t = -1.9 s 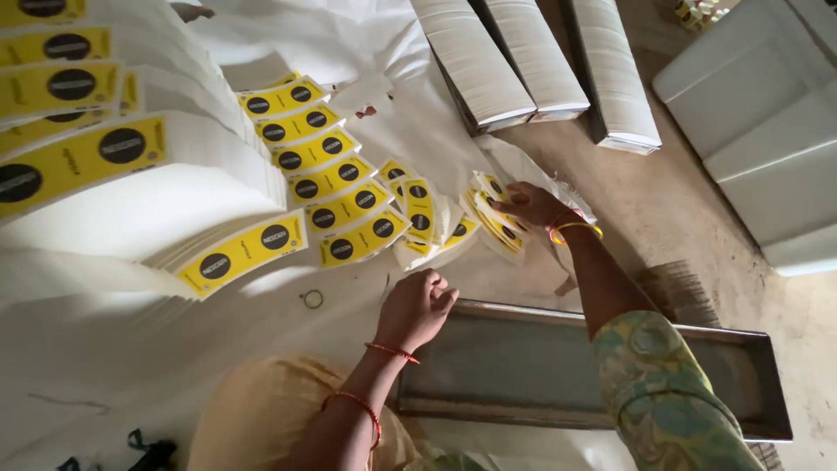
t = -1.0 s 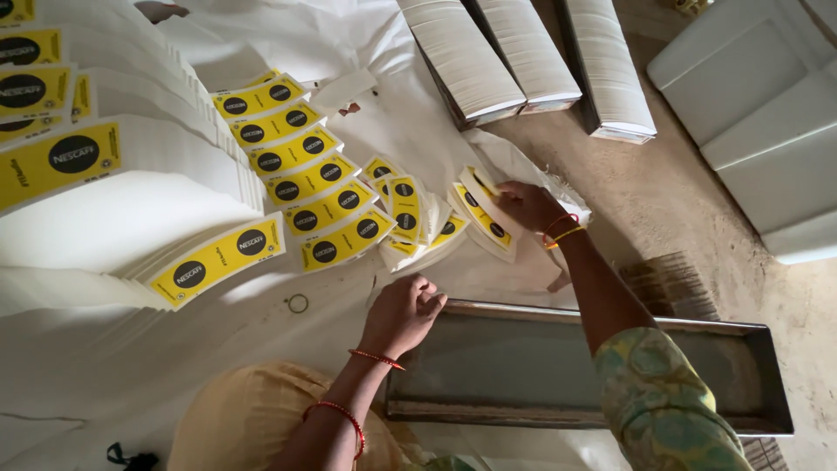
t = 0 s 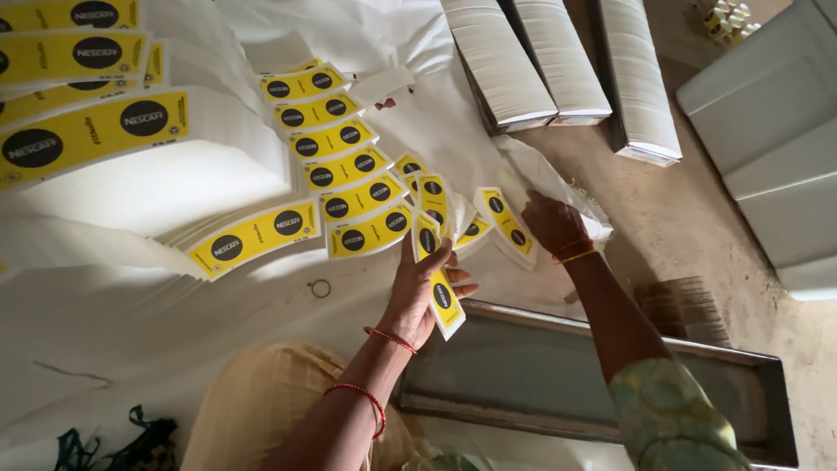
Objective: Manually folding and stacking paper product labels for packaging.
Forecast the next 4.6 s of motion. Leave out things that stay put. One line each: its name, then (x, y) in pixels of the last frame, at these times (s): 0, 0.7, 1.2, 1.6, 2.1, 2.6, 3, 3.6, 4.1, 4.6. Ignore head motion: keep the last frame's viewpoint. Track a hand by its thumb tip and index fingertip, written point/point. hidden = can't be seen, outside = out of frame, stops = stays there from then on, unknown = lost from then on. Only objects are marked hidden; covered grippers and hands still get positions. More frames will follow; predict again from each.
stack of yellow Nescafe labels: (435, 272) (433, 272) (466, 257) (447, 446) outside outside outside outside outside outside
left hand: (449, 241)/(441, 225) (442, 234)/(445, 233) (446, 240)/(474, 252) outside/(468, 417) outside outside outside outside outside outside
right hand: (530, 213)/(535, 214) (513, 235)/(523, 200) (450, 324)/(458, 291) outside outside outside outside outside outside outside

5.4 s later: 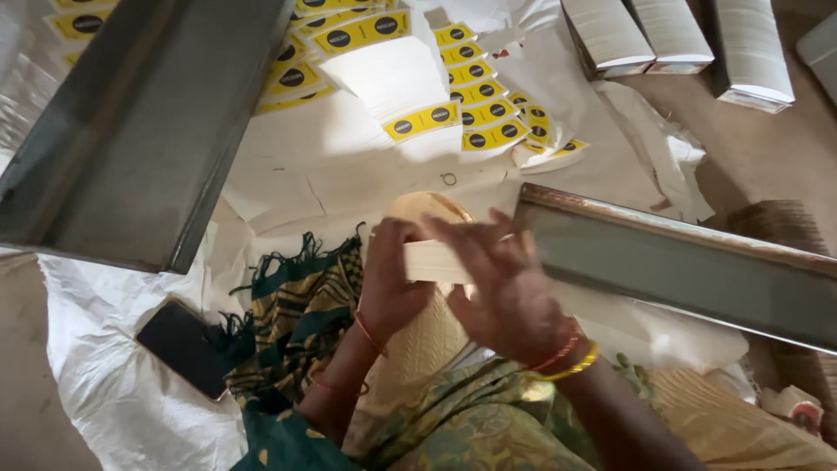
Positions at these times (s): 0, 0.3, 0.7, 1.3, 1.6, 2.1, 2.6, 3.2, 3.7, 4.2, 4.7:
stack of yellow Nescafe labels: (437, 262) (441, 262) (411, 257) (553, 216) (542, 211) (540, 201) (529, 213) stops
left hand: (429, 273)/(416, 233) (430, 276)/(428, 238) (380, 274)/(377, 241) (514, 149)/(519, 134) (508, 160)/(507, 159) (516, 153)/(514, 153) (521, 141)/(519, 139) (521, 141)/(521, 140) (523, 141)/(522, 144) (524, 143)/(523, 146) (525, 149)/(523, 145)
right hand: (453, 291)/(433, 218) (441, 285)/(440, 239) (455, 278)/(440, 232) (546, 223)/(560, 222) (527, 217)/(560, 209) (522, 207)/(562, 178) (552, 120)/(573, 115) (527, 121)/(543, 110) (516, 122)/(533, 100) (518, 117)/(524, 114) (552, 118)/(555, 122)

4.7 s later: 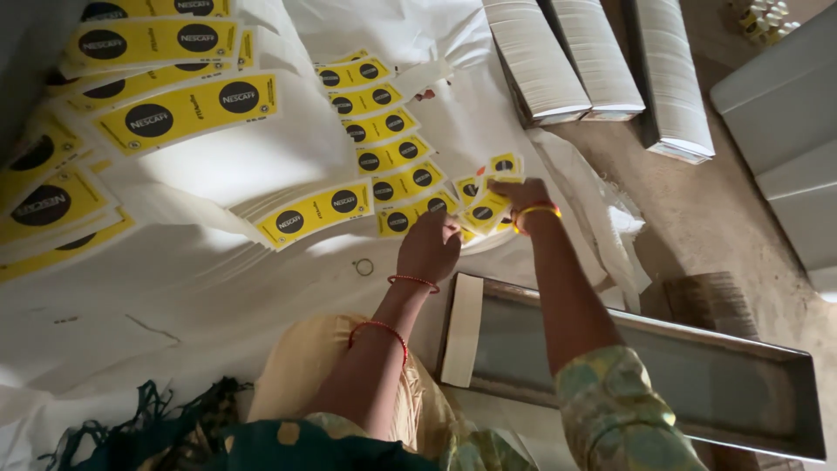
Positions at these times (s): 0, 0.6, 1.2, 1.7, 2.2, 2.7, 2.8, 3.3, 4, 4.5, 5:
thicker stack of yellow Nescafe labels: (489, 199) (488, 200) (493, 198) (562, 284) (525, 292) (571, 321) (559, 331) outside outside outside outside
small orange scrap: (480, 171) (478, 175) (479, 164) (529, 222) (473, 229) (439, 228) (445, 244) (504, 406) stops
left hand: (456, 235)/(454, 227) (456, 245)/(468, 228) (448, 241)/(460, 220) (491, 243)/(485, 224) (473, 241)/(467, 236) (466, 234)/(453, 209) (446, 230)/(444, 209) outside outside outside/(182, 458) outside
right hand: (488, 183)/(491, 184) (487, 192)/(517, 215) (488, 193)/(489, 187) (560, 293)/(559, 265) (528, 305)/(534, 278) (576, 336)/(570, 304) (561, 351)/(557, 305) outside/(353, 428) outside outside outside

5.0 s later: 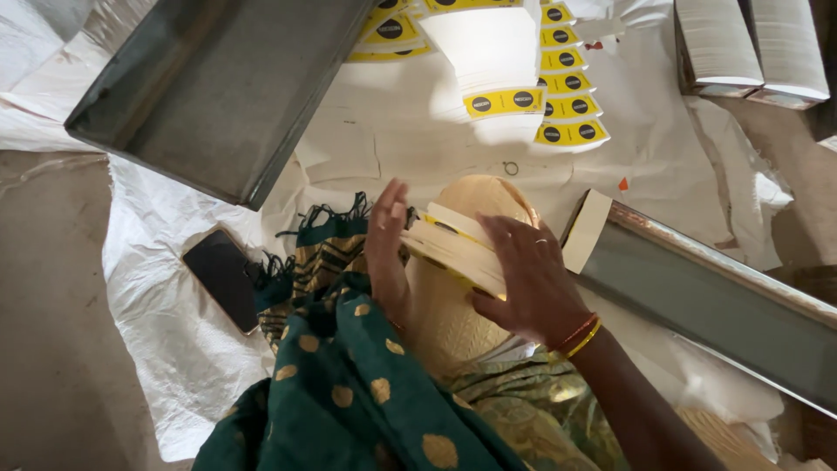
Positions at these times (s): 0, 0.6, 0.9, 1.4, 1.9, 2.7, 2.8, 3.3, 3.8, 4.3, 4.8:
thicker stack of yellow Nescafe labels: (458, 249) (456, 252) (471, 253) (473, 250) (474, 244) (495, 231) (496, 233) (500, 238) (508, 236) (469, 226) (479, 219)
left hand: (400, 210)/(400, 185) (421, 216)/(413, 200) (399, 215)/(418, 208) (381, 212)/(408, 205) (389, 206)/(412, 198) (429, 213)/(431, 185) (428, 211)/(432, 186) (459, 265)/(487, 163) (484, 268)/(494, 205) (495, 270)/(475, 202) (494, 263)/(474, 196)
right hand: (471, 300)/(483, 216) (459, 306)/(483, 214) (487, 305)/(512, 222) (496, 297)/(525, 230) (487, 288)/(522, 218) (508, 279)/(555, 200) (505, 281)/(552, 198) (507, 277)/(531, 212) (517, 271)/(546, 189) (441, 292)/(484, 178) (451, 280)/(500, 166)

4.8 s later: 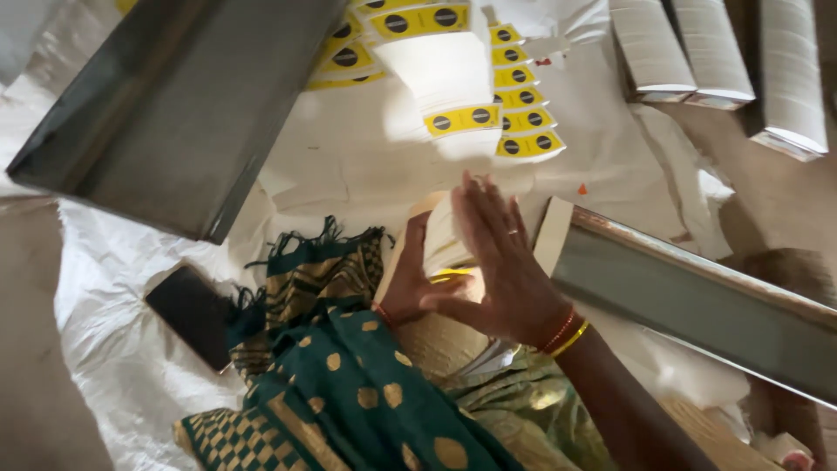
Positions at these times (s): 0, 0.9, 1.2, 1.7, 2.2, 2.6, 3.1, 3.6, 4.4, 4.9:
thicker stack of yellow Nescafe labels: (449, 239) (471, 279) (477, 249) (477, 259) (449, 250) (450, 249) (473, 267) (482, 262) (457, 261) (480, 261)
left hand: (468, 280)/(443, 216) (458, 276)/(470, 237) (461, 277)/(472, 221) (455, 289)/(464, 230) (464, 291)/(436, 226) (463, 291)/(439, 226) (468, 303)/(459, 241) (461, 285)/(476, 235) (429, 290)/(433, 235) (500, 335)/(497, 205)
right hand: (427, 302)/(464, 188) (465, 302)/(482, 243) (476, 282)/(486, 213) (498, 281)/(488, 220) (433, 318)/(488, 223) (439, 332)/(478, 225) (492, 305)/(479, 216) (477, 284)/(488, 225) (453, 302)/(472, 234) (479, 292)/(487, 227)

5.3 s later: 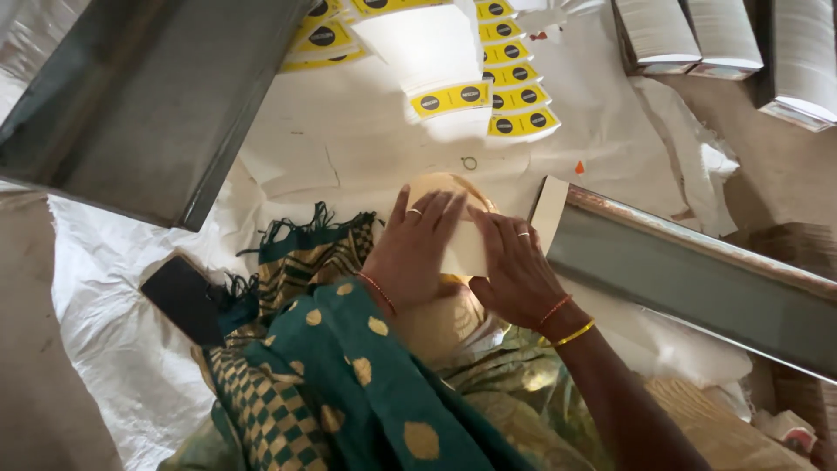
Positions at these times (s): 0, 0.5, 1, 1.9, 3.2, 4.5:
stack of yellow Nescafe labels: (548, 213) (548, 213) (548, 213) (548, 213) (570, 223) (549, 217)
thicker stack of yellow Nescafe labels: (463, 246) (437, 253) (439, 252) (459, 249) (605, 224) (580, 226)
left hand: (464, 288)/(457, 194) (474, 300)/(449, 232) (470, 304)/(448, 233) (432, 274)/(447, 213) (573, 216)/(568, 178) (547, 159)/(544, 149)
right hand: (479, 280)/(479, 207) (418, 309)/(427, 208) (412, 302)/(452, 199) (465, 291)/(483, 232) (584, 230)/(629, 230) (593, 219)/(615, 205)

